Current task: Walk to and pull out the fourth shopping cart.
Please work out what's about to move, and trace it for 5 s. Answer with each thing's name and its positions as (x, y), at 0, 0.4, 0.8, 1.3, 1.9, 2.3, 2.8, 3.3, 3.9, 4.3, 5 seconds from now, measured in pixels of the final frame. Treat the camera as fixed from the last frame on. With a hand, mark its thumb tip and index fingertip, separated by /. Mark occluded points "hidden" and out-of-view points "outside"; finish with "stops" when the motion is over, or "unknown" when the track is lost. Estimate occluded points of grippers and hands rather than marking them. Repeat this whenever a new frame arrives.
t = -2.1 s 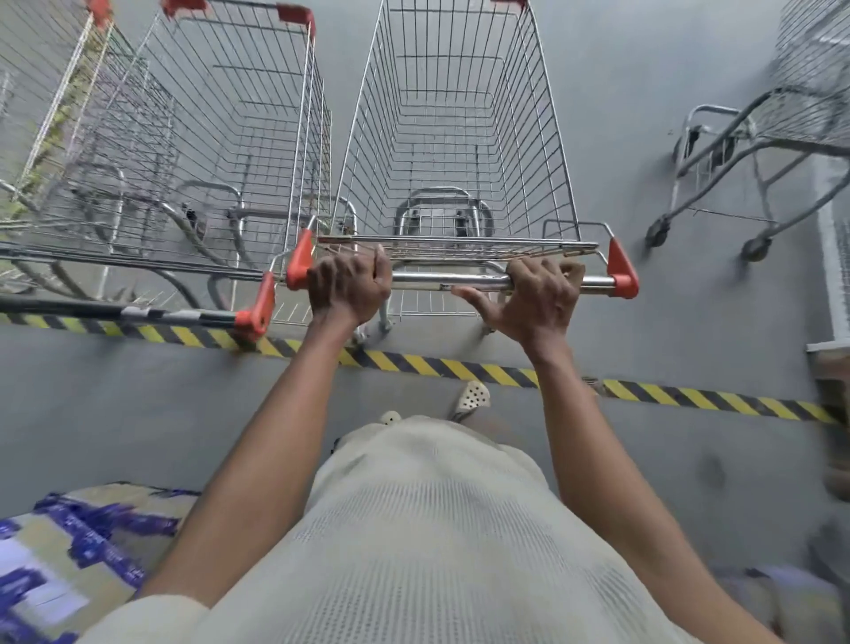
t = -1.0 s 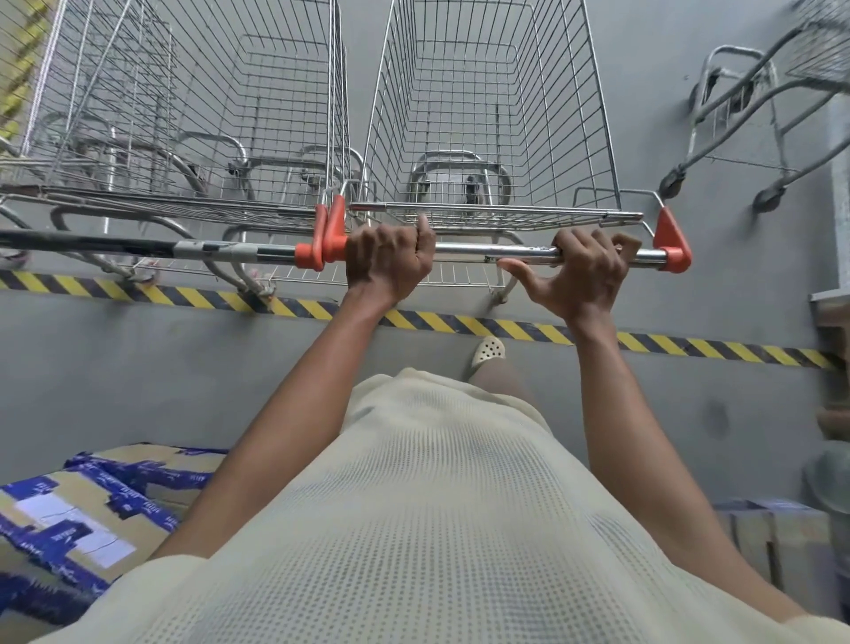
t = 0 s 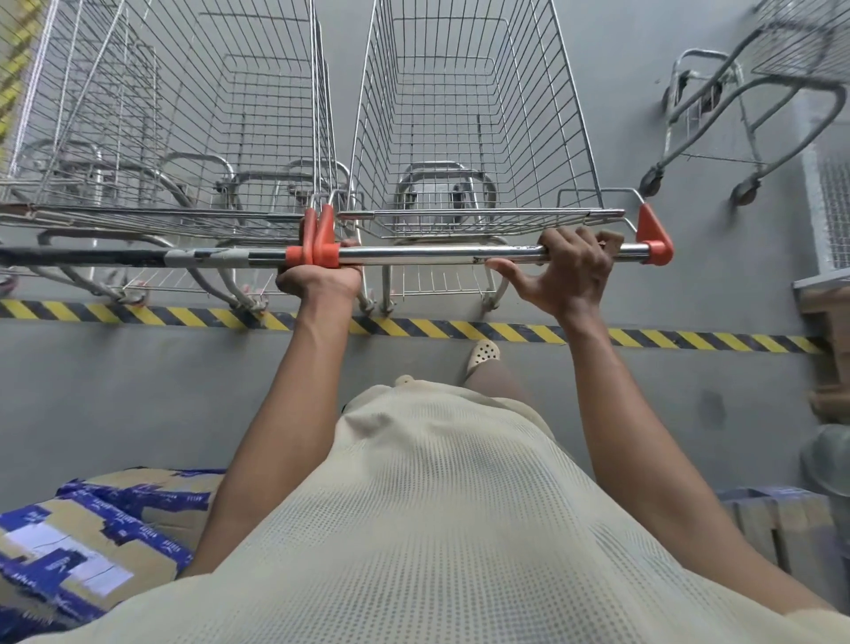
wire shopping cart with chrome handle: (452, 135) (460, 137) (464, 139) stops
left hand: (289, 265)/(318, 212) (283, 268)/(319, 213) (284, 266)/(318, 215) (283, 272)/(311, 228) (415, 218)/(398, 250) (383, 228)/(370, 245) (354, 227)/(343, 242) (467, 263)/(455, 257) (454, 251)/(439, 253) (335, 212)/(321, 233) (345, 209)/(325, 230)

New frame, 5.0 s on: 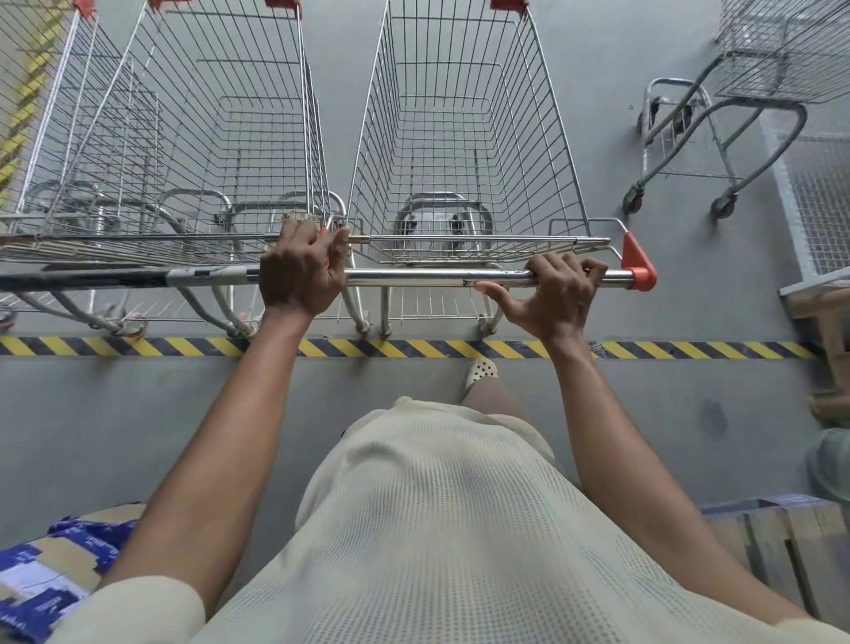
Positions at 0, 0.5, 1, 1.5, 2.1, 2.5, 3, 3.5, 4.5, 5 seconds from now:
wire shopping cart with chrome handle: (450, 155) (455, 157) (454, 156) (454, 154) (453, 154) (451, 153) (454, 153) (460, 151) (468, 147) (474, 107)
left hand: (337, 227)/(319, 248) (443, 271)/(426, 258) (466, 276)/(454, 268) (467, 273)/(452, 264) (355, 223)/(337, 232) (390, 230)/(370, 232) (465, 273)/(461, 255) (472, 270)/(467, 254) (446, 256)/(418, 267) (458, 219)/(429, 230)
right hand: (481, 280)/(530, 285) (482, 282)/(531, 287) (485, 278)/(535, 284) (485, 274)/(532, 278) (494, 271)/(524, 260) (501, 265)/(525, 258) (503, 261)/(526, 260) (509, 257)/(531, 258) (507, 257)/(529, 259) (512, 216)/(535, 225)

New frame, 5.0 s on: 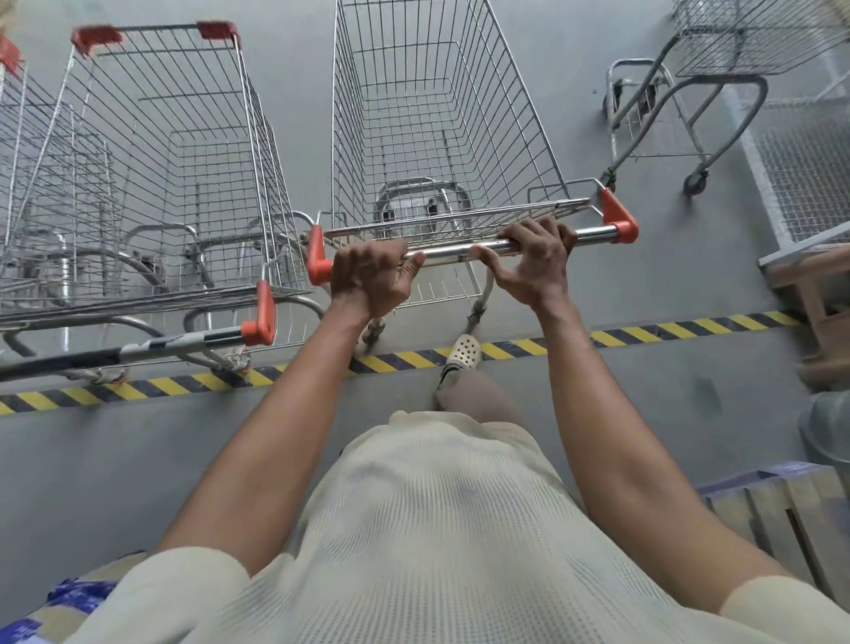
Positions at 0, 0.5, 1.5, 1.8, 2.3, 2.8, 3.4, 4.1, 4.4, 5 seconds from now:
wire shopping cart with chrome handle: (422, 138) (432, 78) (409, 126) (412, 148) (412, 162) stops
left hand: (420, 254)/(392, 266) (430, 110)/(408, 132) (403, 208)/(378, 232) (401, 261)/(375, 280) (400, 300)/(372, 316) (398, 305)/(369, 324) (395, 302)/(365, 320) (347, 283)/(337, 291) (309, 277)/(297, 296) (406, 318)/(397, 292)
right hand: (475, 245)/(501, 248) (483, 109)/(506, 123) (457, 202)/(483, 211) (457, 257)/(485, 260) (458, 293)/(486, 294) (457, 299)/(488, 300) (452, 295)/(483, 295) (461, 288)/(483, 286) (457, 282)/(475, 278) (468, 293)/(487, 288)

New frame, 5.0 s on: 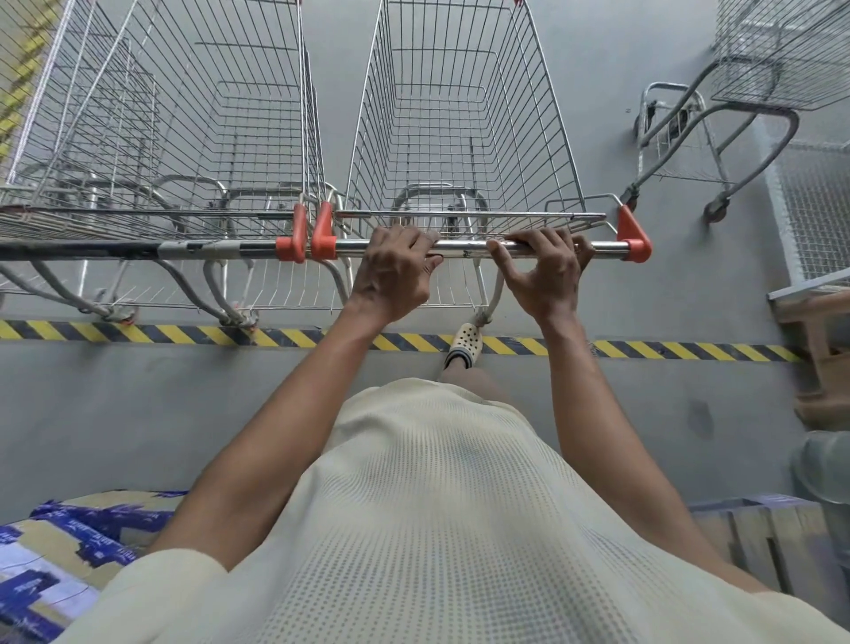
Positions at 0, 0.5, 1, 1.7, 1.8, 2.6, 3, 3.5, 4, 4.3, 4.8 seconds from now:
wire shopping cart with chrome handle: (448, 143) (447, 145) (448, 143) (438, 160) (435, 156) (364, 166) stops
wire shopping cart with worn grey handle: (746, 93) (746, 93) (746, 93) (746, 93) (746, 93) (746, 93) (746, 93) (746, 93) (746, 93) outside outside
left hand: (431, 259)/(426, 235) (431, 260)/(426, 238) (447, 251)/(433, 218) (441, 255)/(430, 237) (446, 254)/(434, 228) (699, 223)/(695, 184) outside/(837, 173) outside outside outside outside
right hand: (495, 241)/(512, 244) (494, 241)/(513, 246) (495, 231)/(510, 233) (490, 233)/(507, 243) (495, 230)/(511, 233) (759, 223)/(750, 234) outside outside outside outside outside

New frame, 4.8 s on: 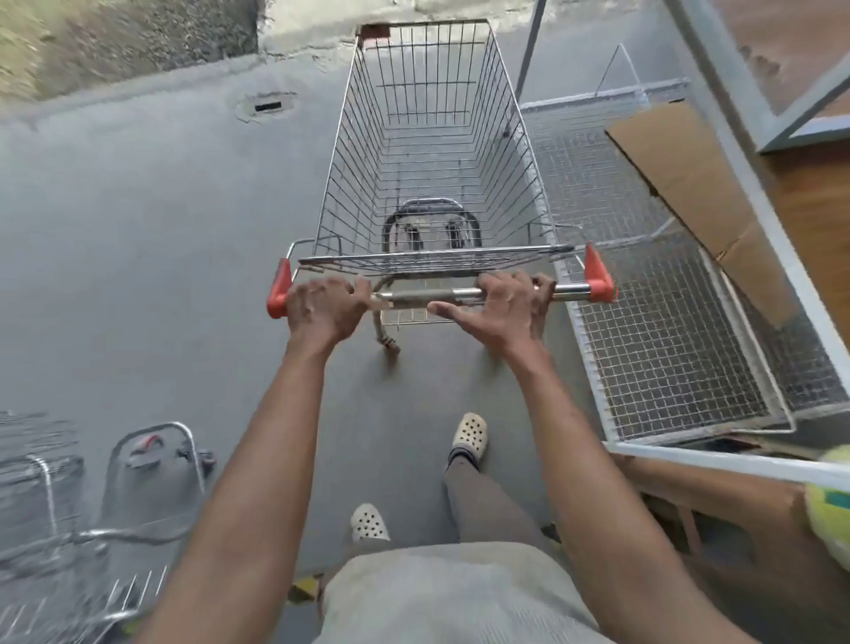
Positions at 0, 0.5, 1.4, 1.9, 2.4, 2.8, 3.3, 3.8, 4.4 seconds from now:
wire shopping cart with worn grey handle: (430, 179) (313, 331) outside outside (77, 530) (103, 303) (112, 132) (62, 226) outside
left hand: (359, 274)/(342, 304) (249, 406)/(238, 425) outside outside outside/(81, 603) (108, 397)/(110, 380) (95, 212)/(84, 216) (60, 313)/(51, 326) outside
right hand: (431, 303)/(481, 312) (323, 451)/(394, 445) outside outside outside/(221, 617) (152, 392)/(215, 388) (133, 205)/(194, 211) (119, 308)/(176, 293) outside

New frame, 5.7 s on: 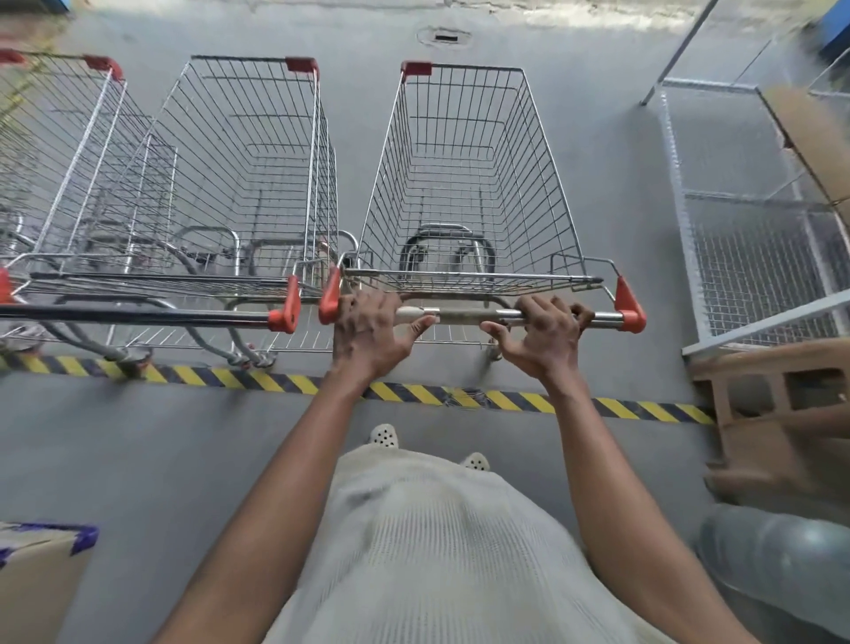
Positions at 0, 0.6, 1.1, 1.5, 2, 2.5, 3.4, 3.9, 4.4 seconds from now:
wire shopping cart with worn grey handle: (454, 203) (440, 203) (432, 209) (428, 224) (426, 224) (423, 217) (427, 219) (430, 215) (433, 214)
left hand: (428, 316)/(395, 317) (416, 322)/(384, 322) (394, 336)/(389, 319) (377, 324)/(388, 311) (365, 330)/(379, 317) (367, 326)/(377, 315) (342, 276)/(330, 291) (409, 318)/(402, 319) (412, 317)/(407, 318)
right hand: (486, 320)/(515, 321) (474, 327)/(506, 329) (474, 327)/(506, 330) (471, 330)/(505, 335) (462, 338)/(497, 344) (461, 335)/(497, 339) (461, 337)/(493, 336) (492, 321)/(512, 325) (498, 318)/(516, 327)

